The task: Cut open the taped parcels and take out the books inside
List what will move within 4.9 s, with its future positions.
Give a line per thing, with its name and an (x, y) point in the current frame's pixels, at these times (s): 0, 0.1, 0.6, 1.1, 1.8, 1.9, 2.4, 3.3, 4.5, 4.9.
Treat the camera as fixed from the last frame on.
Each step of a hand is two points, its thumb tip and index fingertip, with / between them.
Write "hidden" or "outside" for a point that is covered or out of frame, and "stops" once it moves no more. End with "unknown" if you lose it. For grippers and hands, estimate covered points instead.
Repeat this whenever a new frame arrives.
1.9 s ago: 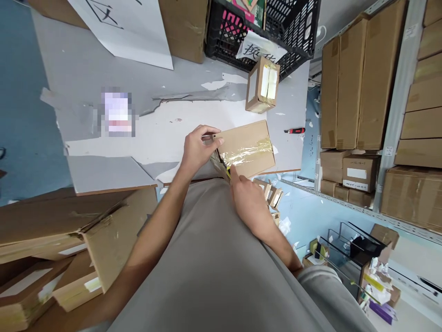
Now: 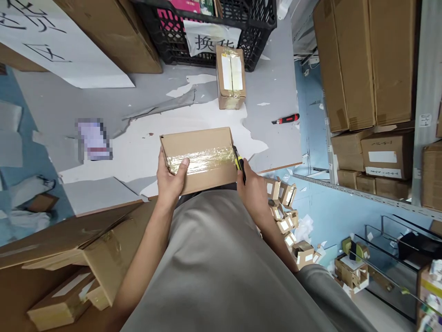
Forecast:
long taped cardboard box: (199, 160) (199, 160) (197, 156) (198, 155) (201, 155) (201, 156) (214, 153) (187, 152) (185, 149) (180, 151)
yellow and black utility knife: (238, 161) (237, 162) (233, 160) (230, 156) (260, 149) (258, 149) (253, 154) (227, 177) stops
left hand: (188, 159)/(169, 138) (189, 159)/(170, 139) (187, 157)/(167, 137) (188, 156)/(166, 138) (186, 155)/(170, 144) (186, 155)/(170, 144) (146, 154)/(167, 152) (149, 167)/(139, 155) (182, 180)/(197, 162) (167, 181)/(171, 165)
right hand: (240, 173)/(242, 159) (240, 174)/(243, 160) (239, 172)/(243, 157) (241, 175)/(240, 154) (258, 157)/(265, 150) (258, 155)/(266, 149) (238, 146)/(247, 132) (226, 140)/(225, 139) (208, 126)/(213, 122) (201, 143)/(192, 131)

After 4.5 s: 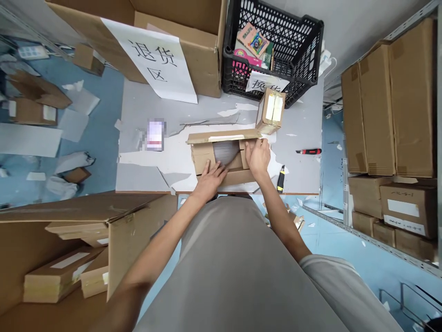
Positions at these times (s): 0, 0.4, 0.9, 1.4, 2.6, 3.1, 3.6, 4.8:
white foam wrapping sheet: (226, 152) (226, 152) (226, 152) (226, 152) (247, 120) (247, 133) (224, 149) hidden
children's book with blue front and pink back: hidden hidden hidden hidden (229, 161) (234, 173) (289, 167) (233, 152)
left hand: (215, 182)/(230, 170) (208, 179)/(213, 167) (201, 173)/(202, 157) (204, 161)/(201, 158) (210, 156)/(206, 165) (213, 165)/(213, 153) (205, 162)/(202, 165) (221, 150)/(222, 152)
right hand: (249, 143)/(253, 141) (239, 154)/(234, 144) (270, 159)/(267, 144) (253, 165)/(250, 161) (250, 161)/(263, 141) (250, 167)/(254, 156) (298, 176)/(308, 168) (246, 169)/(249, 162)

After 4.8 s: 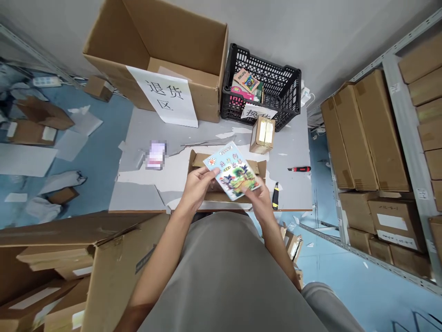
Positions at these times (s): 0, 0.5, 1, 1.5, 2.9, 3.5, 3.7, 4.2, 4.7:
children's book with blue front and pink back: (231, 171) (222, 177) (226, 174) (236, 176) (234, 179) (231, 177) (231, 180) (228, 180) (239, 174)
left hand: (221, 169)/(221, 170) (219, 167)/(213, 168) (232, 177)/(223, 173) (226, 182)/(225, 181) (221, 180)/(220, 178) (220, 182)/(216, 169) (218, 180)/(218, 174) (211, 171)/(216, 174) (237, 192)/(242, 192)
right hand: (242, 185)/(245, 179) (236, 184)/(239, 178) (224, 190)/(226, 178) (246, 182)/(243, 174) (242, 179)/(240, 176) (245, 181)/(243, 169) (248, 180)/(242, 175) (249, 173)/(238, 178) (228, 181)/(229, 178)

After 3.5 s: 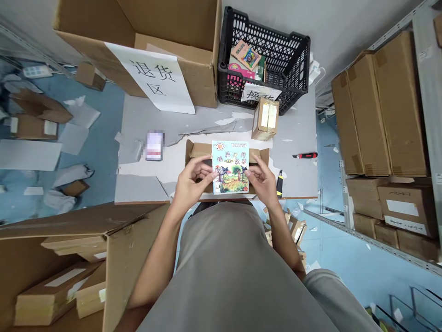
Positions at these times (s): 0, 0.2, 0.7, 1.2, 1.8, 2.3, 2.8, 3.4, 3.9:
children's book with blue front and pink back: (230, 167) (230, 171) (227, 170) (239, 164) (209, 165) (215, 162) (224, 171) (230, 163) (232, 161)
left hand: (218, 173)/(213, 159) (215, 171)/(216, 164) (207, 162)/(214, 164) (237, 183)/(243, 183) (216, 160)/(221, 160) (212, 163)/(211, 158) (210, 168)/(211, 176) (215, 165)/(215, 160) (212, 158)/(216, 158)
right hand: (245, 171)/(244, 158) (249, 170)/(242, 165) (249, 162)/(238, 168) (227, 172)/(229, 168) (212, 179)/(208, 178) (221, 175)/(219, 174) (242, 169)/(241, 172) (244, 164)/(244, 162) (252, 160)/(243, 163)

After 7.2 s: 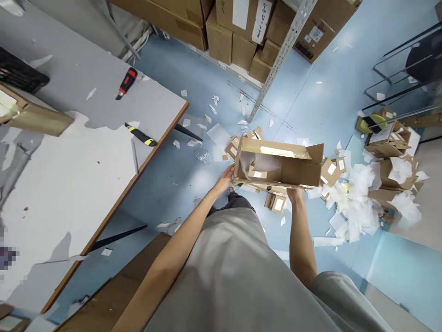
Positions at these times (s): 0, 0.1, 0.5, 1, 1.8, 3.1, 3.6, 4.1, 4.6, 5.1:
long taped cardboard box: (278, 165) (283, 163) (267, 160) (267, 160) hidden hidden hidden hidden hidden hidden
taped cardboard parcel: hidden hidden hidden hidden outside (118, 305) (121, 318) outside outside outside
left hand: (236, 169)/(238, 164) (246, 168)/(246, 165) (231, 185)/(232, 187) (149, 240)/(158, 240) outside (127, 300)/(138, 294) (130, 308)/(137, 303) outside outside (44, 260)/(30, 262)

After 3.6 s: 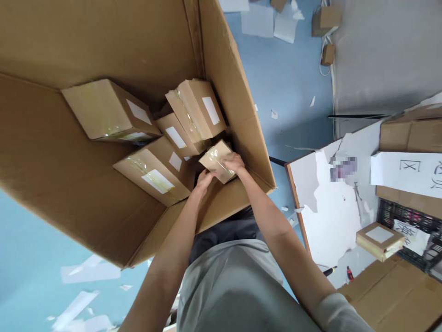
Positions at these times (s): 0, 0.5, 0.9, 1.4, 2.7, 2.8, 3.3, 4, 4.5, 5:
taped cardboard parcel: (218, 161) (242, 193) (395, 254) (357, 225) (356, 220) stops
cardboard parcel with taped-over white label: (153, 172) (153, 172) (153, 172) (153, 172) (153, 172) (152, 175) (156, 170) (166, 163) outside outside
left hand: (220, 172)/(215, 168) (237, 228)/(226, 195) (345, 268)/(377, 252) (324, 227)/(329, 221) (168, 190)/(150, 186) (165, 187)/(146, 187) (164, 183)/(145, 186) (156, 188)/(141, 172) outside outside

